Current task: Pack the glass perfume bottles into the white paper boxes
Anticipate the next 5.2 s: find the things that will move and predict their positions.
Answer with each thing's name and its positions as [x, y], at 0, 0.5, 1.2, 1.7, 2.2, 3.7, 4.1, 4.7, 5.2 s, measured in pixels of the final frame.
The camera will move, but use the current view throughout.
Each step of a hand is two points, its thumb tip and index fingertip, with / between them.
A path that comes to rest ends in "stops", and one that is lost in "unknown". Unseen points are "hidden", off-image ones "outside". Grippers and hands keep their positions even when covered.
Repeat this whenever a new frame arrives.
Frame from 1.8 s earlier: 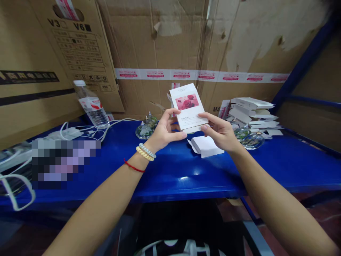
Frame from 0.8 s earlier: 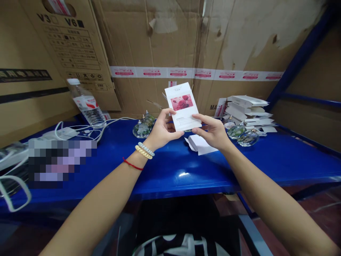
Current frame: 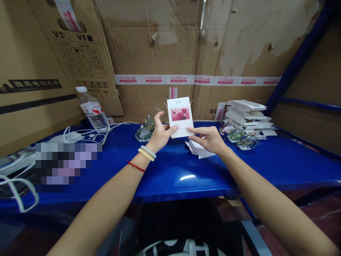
white perfume box with pink flower picture: [181, 117] [174, 119] [177, 131] [179, 133] [181, 136] [188, 133] [184, 147] [185, 150] [184, 151]
plain white cardboard insert: [200, 149] [202, 147] [206, 137] [213, 123] [219, 119] [222, 117] [220, 122] [214, 128] [210, 128]
left hand: [179, 126]/[164, 113] [169, 127]/[164, 116] [177, 140]/[173, 128] [179, 134]/[172, 124] [190, 135]/[182, 130] [187, 142]/[185, 128] [185, 140]/[189, 132] [192, 157]/[190, 133] [191, 153]/[188, 126]
right hand: [189, 138]/[186, 129] [196, 156]/[188, 136] [207, 135]/[197, 119] [221, 110]/[212, 109] [239, 107]/[215, 108] [228, 117]/[228, 103] [231, 121]/[228, 102] [225, 132]/[216, 107] [218, 131]/[211, 108]

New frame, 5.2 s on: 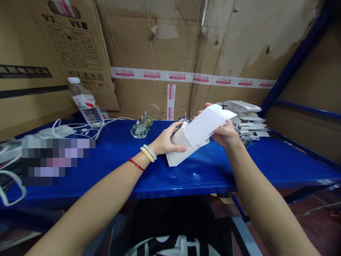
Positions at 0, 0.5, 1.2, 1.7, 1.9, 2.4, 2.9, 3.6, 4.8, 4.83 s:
white perfume box with pink flower picture: [180, 149] [179, 151] [180, 142] [187, 144] [184, 142] [184, 140] [185, 140] [185, 139] [176, 128] [177, 128]
plain white cardboard insert: [206, 125] [201, 126] [191, 115] [190, 121] [185, 126] [185, 128] [186, 128] [186, 127] hidden hidden
left hand: [186, 150]/[185, 124] [193, 148]/[189, 128] [189, 129]/[179, 122] [191, 136]/[176, 117] [186, 134]/[176, 110] [182, 135]/[181, 135] [183, 141]/[184, 133] [184, 140]/[179, 130] [175, 131]/[168, 116] [176, 131]/[168, 117]
right hand: [213, 129]/[208, 106] [212, 132]/[207, 103] [202, 119]/[206, 113] [197, 124]/[198, 117] [192, 133]/[193, 129] [192, 136]/[193, 134] [196, 130]/[194, 136] [199, 124]/[198, 133] [192, 126]/[194, 117] [191, 128]/[193, 118]

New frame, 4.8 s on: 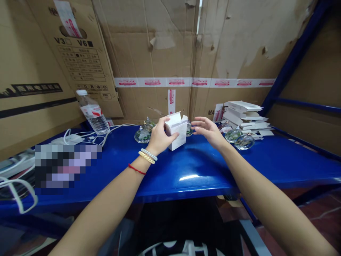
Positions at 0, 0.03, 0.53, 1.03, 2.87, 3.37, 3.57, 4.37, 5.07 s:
white perfume box with pink flower picture: [177, 132] [178, 132] [180, 137] [175, 136] [122, 126] [119, 126] stops
left hand: [178, 134]/[170, 121] [178, 135]/[170, 121] [180, 143]/[169, 122] [174, 144]/[171, 125] [125, 128]/[105, 118] [119, 124]/[102, 114] [131, 125]/[125, 116] [163, 134]/[157, 145] [169, 146]/[169, 145]
right hand: [194, 129]/[195, 120] [193, 131]/[194, 121] [187, 146]/[184, 136] [190, 152]/[187, 142] [190, 151]/[188, 145] [190, 150]/[189, 144] [190, 146]/[189, 142] [191, 146]/[190, 143] [219, 123]/[215, 120]

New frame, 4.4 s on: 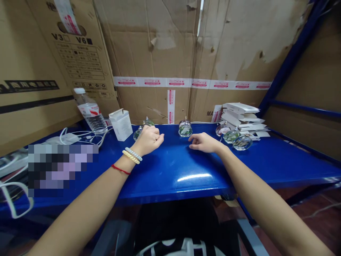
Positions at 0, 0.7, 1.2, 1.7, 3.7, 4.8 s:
pink round glass perfume bottle: [223, 130] [223, 130] [220, 130] [211, 131] [182, 145] [178, 145]
left hand: [163, 134]/[157, 145] [168, 147]/[168, 145] [169, 150]/[169, 148] [169, 150]/[169, 149] [183, 152]/[176, 152] [179, 152]/[173, 151]
right hand: [190, 147]/[189, 144] [218, 124]/[214, 121] [222, 130]/[219, 129] [212, 133]/[207, 130] [214, 126]/[218, 127] [216, 131]/[217, 131]

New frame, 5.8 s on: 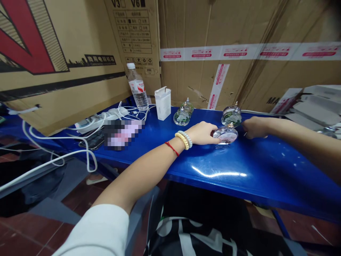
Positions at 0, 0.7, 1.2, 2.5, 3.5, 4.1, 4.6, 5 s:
left hand: [224, 142]/[215, 139] [224, 144]/[216, 137] [130, 125]/[117, 127] [214, 126]/[208, 132] [210, 135]/[202, 140] [210, 137]/[202, 141] [207, 129]/[200, 135] [222, 114]/[212, 121]
right hand: [249, 136]/[249, 135] [240, 140]/[239, 140] [239, 143]/[239, 141] [238, 141]/[241, 143] [238, 142]/[242, 144] [237, 140]/[240, 144] [237, 140]/[238, 142] [245, 144]/[238, 137]

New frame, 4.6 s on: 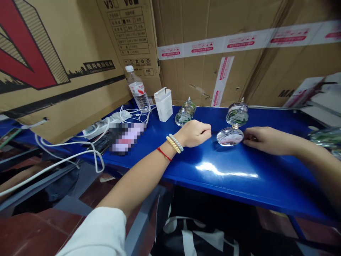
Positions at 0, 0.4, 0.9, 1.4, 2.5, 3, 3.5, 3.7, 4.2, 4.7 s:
gold perfume cap: hidden [253, 139] [259, 132] [255, 120] [258, 118] [258, 134] [260, 136] [261, 138] hidden hidden
small gold spray nozzle: hidden [247, 139] [247, 139] [247, 139] [247, 139] [247, 139] [248, 128] [249, 123] [239, 128] [239, 128]
left hand: [210, 132]/[202, 138] [225, 117]/[214, 125] [236, 145]/[230, 127] [233, 146]/[230, 137] [235, 146]/[229, 136] [235, 147]/[229, 137] [234, 149]/[227, 139] stops
right hand: [244, 141]/[244, 142] [252, 145]/[245, 137] [258, 137]/[253, 132] [246, 126]/[244, 112] [252, 124]/[256, 114] [256, 135]/[250, 125] [246, 139]/[243, 139] [250, 126]/[244, 125] [242, 126]/[237, 123] [242, 129]/[240, 127]

